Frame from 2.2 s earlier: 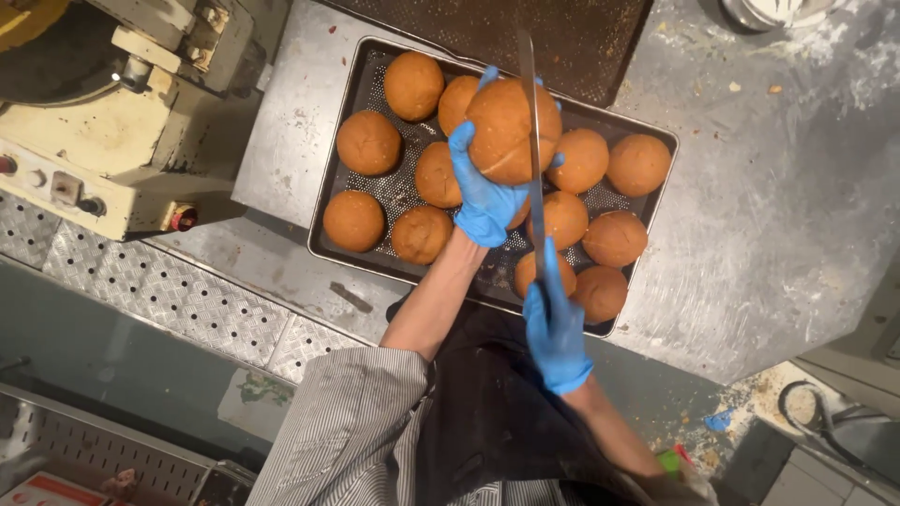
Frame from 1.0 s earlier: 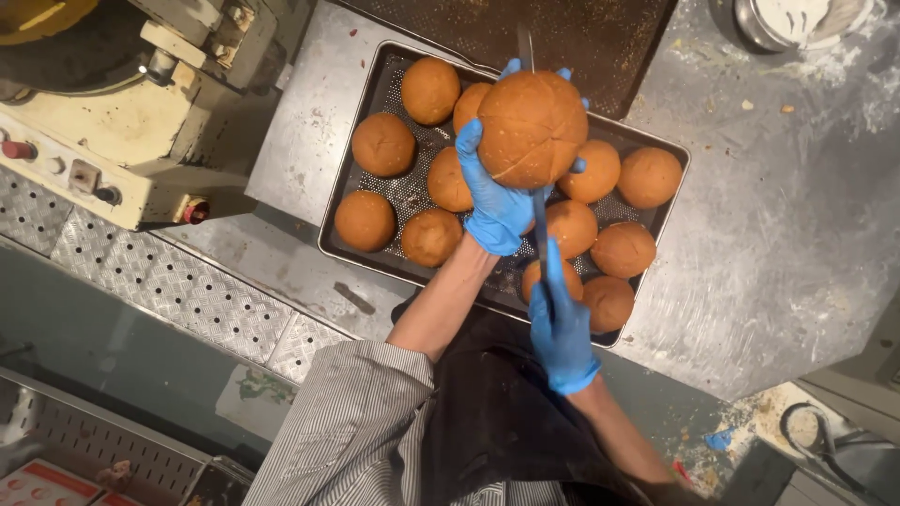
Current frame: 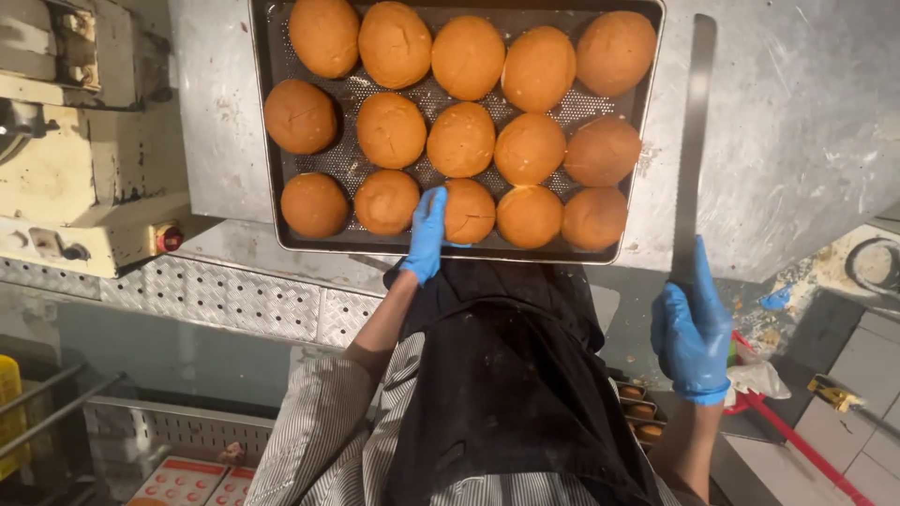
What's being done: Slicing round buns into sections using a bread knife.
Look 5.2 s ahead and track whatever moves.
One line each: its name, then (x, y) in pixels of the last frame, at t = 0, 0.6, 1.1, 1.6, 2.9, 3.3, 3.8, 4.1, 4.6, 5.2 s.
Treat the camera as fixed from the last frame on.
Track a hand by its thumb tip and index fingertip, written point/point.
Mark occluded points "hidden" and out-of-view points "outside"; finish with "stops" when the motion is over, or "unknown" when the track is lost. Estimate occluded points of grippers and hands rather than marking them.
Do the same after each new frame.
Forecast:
long serrated bread knife: (690, 176) (675, 118) (701, 117) (574, 101) (510, 129) (511, 131) (502, 180) (566, 164) (483, 79) (496, 116)
round golden bun: (465, 211) (448, 244) stops
round golden bun: (530, 148) (545, 146) (525, 163) (527, 136) (493, 118) (499, 129) (404, 76) (414, 87) (469, 123) (479, 134)
left hand: (445, 192)/(452, 188) (561, 134)/(545, 124) (542, 170)/(518, 132) (472, 105)/(537, 94) (435, 107)/(497, 59) (436, 120)/(497, 67) (318, 66)/outside (332, 85)/(397, 49) (399, 100)/(461, 54) (403, 119)/(465, 66)
right hand: (671, 294)/(699, 241) (656, 267)/(679, 213) (661, 261)/(695, 211) (568, 244)/(597, 189) (535, 272)/(549, 230) (533, 271)/(542, 228) (566, 305)/(566, 262) (580, 275)/(589, 227) (507, 241)/(514, 186) (525, 264)/(536, 213)

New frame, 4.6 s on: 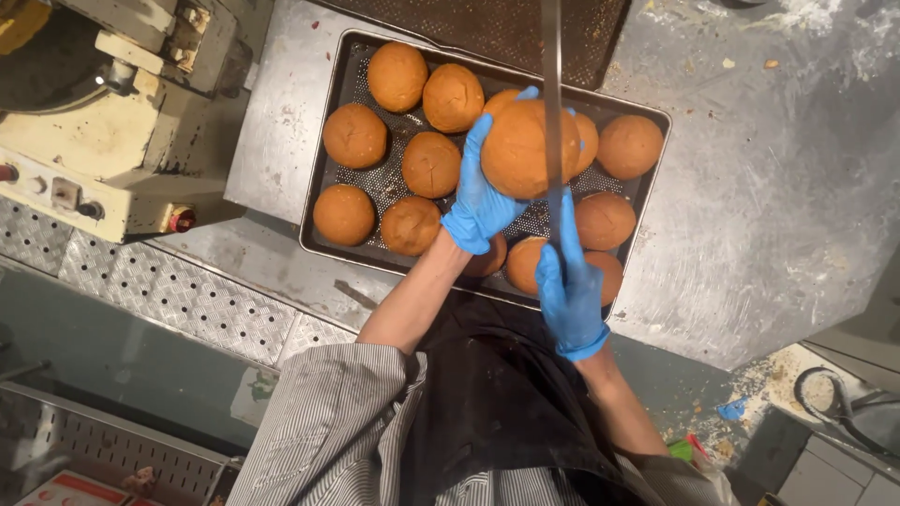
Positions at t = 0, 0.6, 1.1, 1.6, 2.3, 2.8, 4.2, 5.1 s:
long serrated bread knife: (554, 112) (551, 148) (545, 102) (533, 79) (545, 231) (556, 103) (522, 86) (516, 144)
round golden bun: (530, 148) (542, 145) (559, 136) (528, 136) (419, 63) (513, 122) (476, 122) (470, 117)
left hand: (482, 115)/(535, 94) (490, 126)/(539, 102) (489, 123)/(543, 105) (476, 119)/(520, 81) (381, 82)/(430, 43) (459, 110)/(511, 72) (453, 118)/(501, 74) (443, 108)/(493, 61)
right hand: (546, 250)/(562, 202) (553, 278)/(571, 234) (547, 250)/(567, 206) (538, 258)/(555, 215) (585, 340)/(586, 299) (545, 253)/(569, 206) (522, 242)/(537, 195) (523, 261)/(538, 214)

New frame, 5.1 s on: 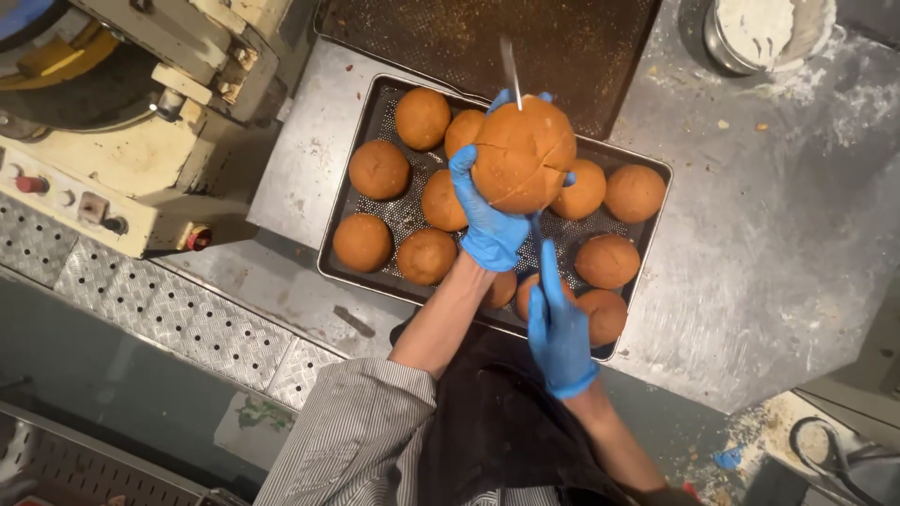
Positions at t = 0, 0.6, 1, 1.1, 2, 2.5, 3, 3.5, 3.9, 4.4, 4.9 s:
long serrated bread knife: (530, 183) (657, 359) (708, 315) (708, 311) (689, 278) (675, 279) (668, 252) (621, 209) (596, 210) (588, 178) (573, 203)
round golden bun: (523, 155) (581, 172) (595, 230) (559, 260) stops
round golden bun: (530, 298) (530, 298) (530, 298) (530, 298) (526, 302) (527, 319) (537, 270) (591, 237) (579, 221) (575, 205) (575, 196)
round golden bun: (500, 222) (500, 222) (500, 222) (492, 213) (476, 224) stops
left hand: (466, 148)/(510, 110) (496, 153)/(526, 147) (546, 219)/(533, 207) (543, 223)/(528, 215) (547, 331)/(548, 294) (549, 327)/(539, 301) (497, 231)/(544, 241) (553, 210)/(590, 209) (553, 202)/(582, 189) (535, 189)/(572, 184) (534, 174)/(581, 162)
right hand: (533, 290)/(548, 246) (646, 438)/(668, 392) (681, 419)/(712, 381) (681, 413)/(710, 374) (673, 381)/(700, 344) (663, 374)/(688, 338) (636, 351)/(666, 319) (597, 327)/(626, 288) (587, 331)/(608, 293) (581, 310)/(602, 271) (569, 320)/(591, 280)

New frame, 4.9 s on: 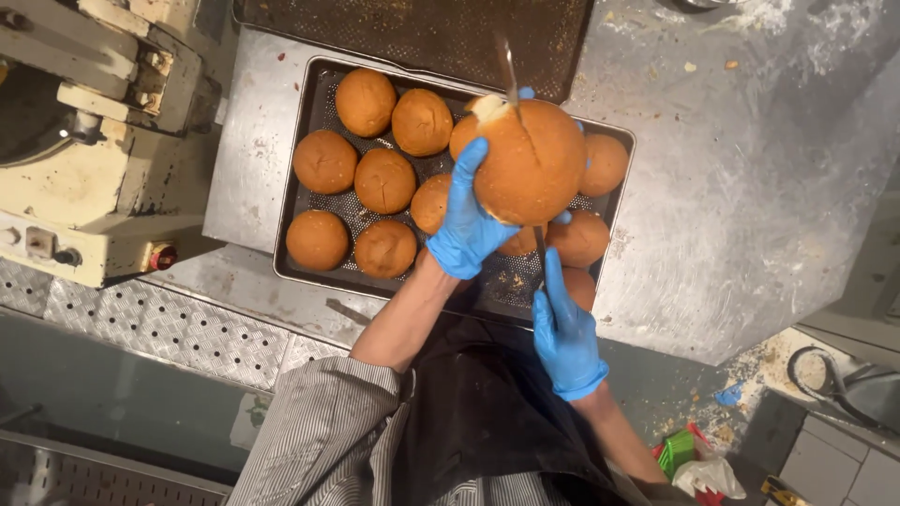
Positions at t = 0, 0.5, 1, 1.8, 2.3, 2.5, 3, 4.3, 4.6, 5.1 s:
long serrated bread knife: (529, 169) (519, 230) (539, 127) (501, 145) (490, 176) (489, 120) (481, 178) (539, 264) (564, 140) (507, 128)
round golden bun: (529, 162) (448, 106) (486, 160) (491, 154) (477, 156) (485, 149) (461, 151) (415, 100) (474, 133) (479, 141)
left hand: (475, 143)/(532, 124) (388, 91)/(444, 58) (424, 132)/(496, 115) (426, 141)/(479, 108) (412, 145)/(464, 107) (414, 143)/(470, 98) (390, 147)/(447, 102) (355, 116)/(400, 88) (416, 123)/(460, 89) (421, 130)/(464, 93)
right hand: (537, 292)/(553, 249) (567, 342)/(568, 305) (536, 269)/(559, 220) (513, 286)/(532, 237) (506, 288)/(517, 245) (506, 263)/(521, 212) (506, 302)/(516, 252) (573, 345)/(570, 303) (556, 280)/(577, 231) (510, 268)/(528, 224)

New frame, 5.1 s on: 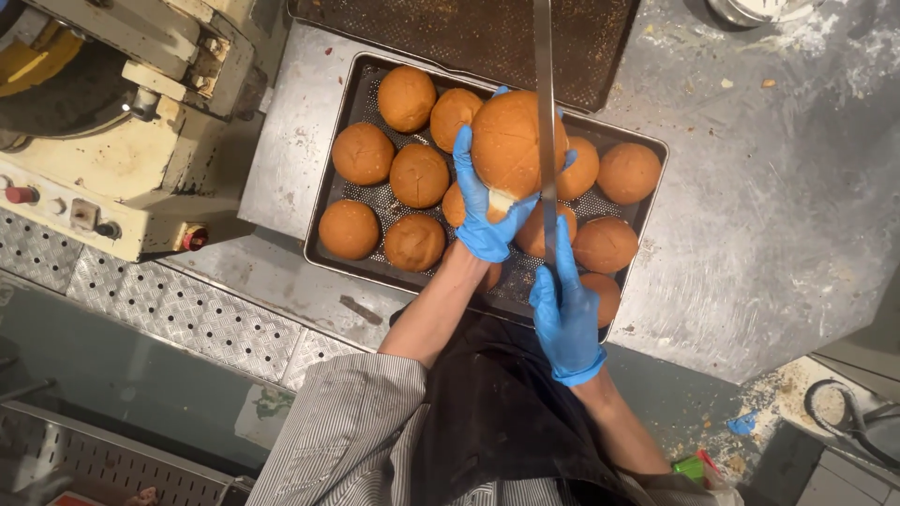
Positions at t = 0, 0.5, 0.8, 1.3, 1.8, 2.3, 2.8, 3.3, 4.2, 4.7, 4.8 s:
long serrated bread knife: (547, 134) (547, 126) (536, 180) (537, 172) (539, 94) (530, 157) (544, 285) (701, 289) (700, 268) (708, 237) (682, 220)
round golden bun: (517, 145) (530, 149) (514, 141) (519, 142) (533, 137) (527, 128) (483, 111) (541, 278) (533, 294) stops
round golden bun: (600, 299) (600, 299) (600, 299) (600, 299) (600, 299) (600, 299) (600, 299) (600, 299) (599, 313) (643, 251) (649, 239)
left hand: (462, 131)/(506, 97) (465, 135)/(520, 101) (459, 131)/(510, 100) (463, 133)/(514, 100) (471, 137)/(526, 114) (460, 115)/(514, 73) (423, 106)/(459, 72) (540, 271)/(535, 251) (601, 327)/(592, 292) (598, 210)/(638, 219) (600, 199)/(645, 204)
right hand: (540, 273)/(561, 229) (543, 268)/(560, 223) (542, 300)/(559, 253) (544, 281)/(561, 231) (537, 245)/(557, 190) (538, 278)/(555, 230) (592, 398)/(597, 350) (676, 386)/(706, 351) (668, 366)/(699, 333) (647, 337)/(690, 307) (633, 327)/(673, 293)

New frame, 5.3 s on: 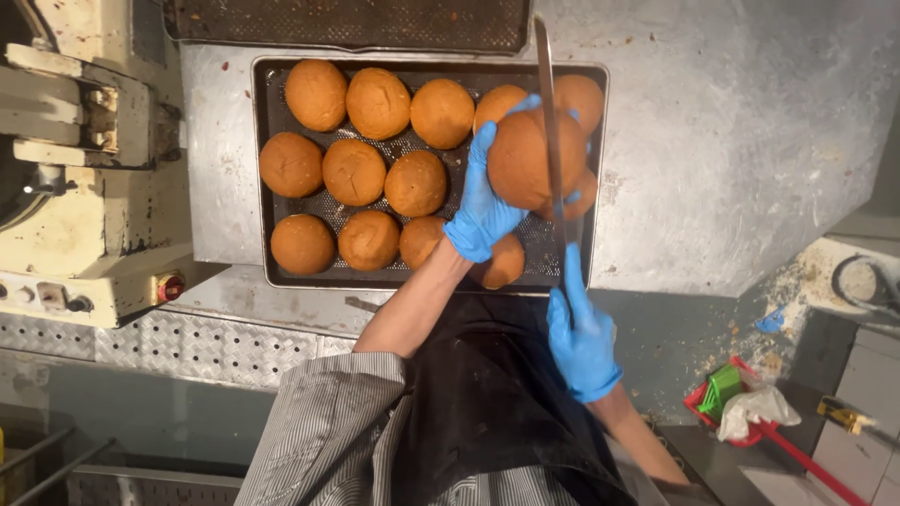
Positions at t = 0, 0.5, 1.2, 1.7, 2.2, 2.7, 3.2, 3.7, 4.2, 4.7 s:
long serrated bread knife: (554, 162) (538, 110) (528, 93) (505, 133) (547, 170) (494, 92) (488, 96) (480, 151) (466, 92) (457, 143)
round golden bun: (537, 159) (530, 154) (530, 141) (490, 126) (427, 117) (470, 144) (469, 136) (464, 139) (465, 122) (436, 122)
left hand: (489, 128)/(541, 112) (475, 128)/(528, 114) (457, 114)/(522, 102) (422, 101)/(489, 69) (365, 111)/(407, 82) (417, 128)/(459, 89) (428, 136)/(466, 97) (415, 137)/(457, 98) (408, 131)/(461, 104) (377, 124)/(431, 84)
right hand: (557, 291)/(577, 247) (539, 252)/(555, 202) (534, 248)/(549, 196) (525, 262)/(536, 213) (565, 284)/(576, 236) (506, 229)/(521, 178) (506, 238)/(519, 185) (504, 280)/(511, 231) (497, 240)/(503, 185) (499, 267)/(503, 218)

